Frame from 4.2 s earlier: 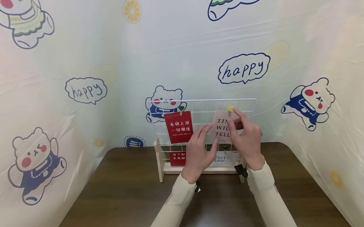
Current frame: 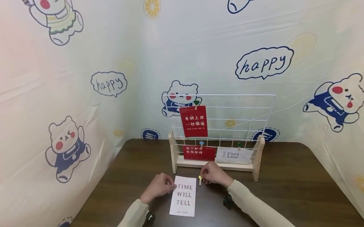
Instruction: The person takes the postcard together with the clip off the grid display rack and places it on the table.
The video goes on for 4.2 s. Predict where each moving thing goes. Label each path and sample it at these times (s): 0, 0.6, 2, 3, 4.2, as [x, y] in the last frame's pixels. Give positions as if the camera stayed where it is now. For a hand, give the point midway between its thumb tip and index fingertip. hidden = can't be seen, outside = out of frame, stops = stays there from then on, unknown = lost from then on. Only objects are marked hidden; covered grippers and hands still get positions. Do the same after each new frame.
red YOU CAN DO IT postcard: [194, 122] [194, 122] [194, 122] [193, 122] [203, 139]
green heart clip: [196, 104] [196, 104] [196, 104] [196, 102] [207, 111]
left hand: [170, 188] [169, 188] [181, 130] [179, 120] [188, 136]
right hand: [197, 178] [196, 178] [193, 111] [189, 102] [199, 112]

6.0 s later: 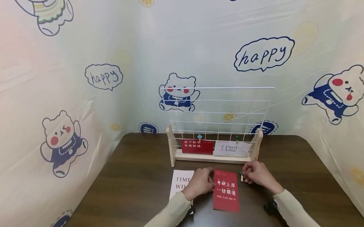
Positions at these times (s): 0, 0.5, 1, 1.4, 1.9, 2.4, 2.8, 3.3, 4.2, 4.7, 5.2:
red horizontal postcard with Chinese text: [197, 147] [197, 147] [197, 147] [197, 147] [197, 147] [197, 147] [189, 147] [189, 146] [176, 170] [177, 210] [177, 224]
blue heart clip: [200, 138] [200, 138] [200, 138] [200, 138] [200, 138] [200, 138] [199, 138] [199, 138] [205, 157] [197, 184] [198, 188]
left hand: [209, 178] [211, 178] [210, 176] [193, 157] [175, 143] [177, 143] [177, 142] [176, 142] [159, 164] [158, 200] [155, 212]
right hand: [239, 175] [239, 176] [238, 174] [229, 165] [208, 150] [193, 138] [193, 137] [193, 136] [200, 156] [191, 182] [192, 185]

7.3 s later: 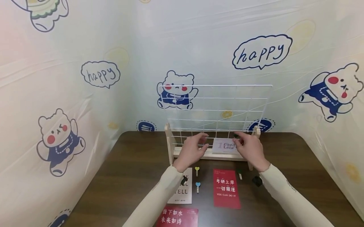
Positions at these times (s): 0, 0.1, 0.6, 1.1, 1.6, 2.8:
white Good Luck postcard: [227, 146] [227, 146] [228, 145] [228, 145] [226, 150] [233, 226]
green heart clip: [235, 137] [235, 137] [236, 136] [236, 138] [238, 137] [245, 186]
left hand: [204, 141] [206, 141] [211, 141] [212, 141] [206, 146] [205, 218]
right hand: [229, 136] [229, 135] [229, 134] [230, 136] [233, 135] [240, 184]

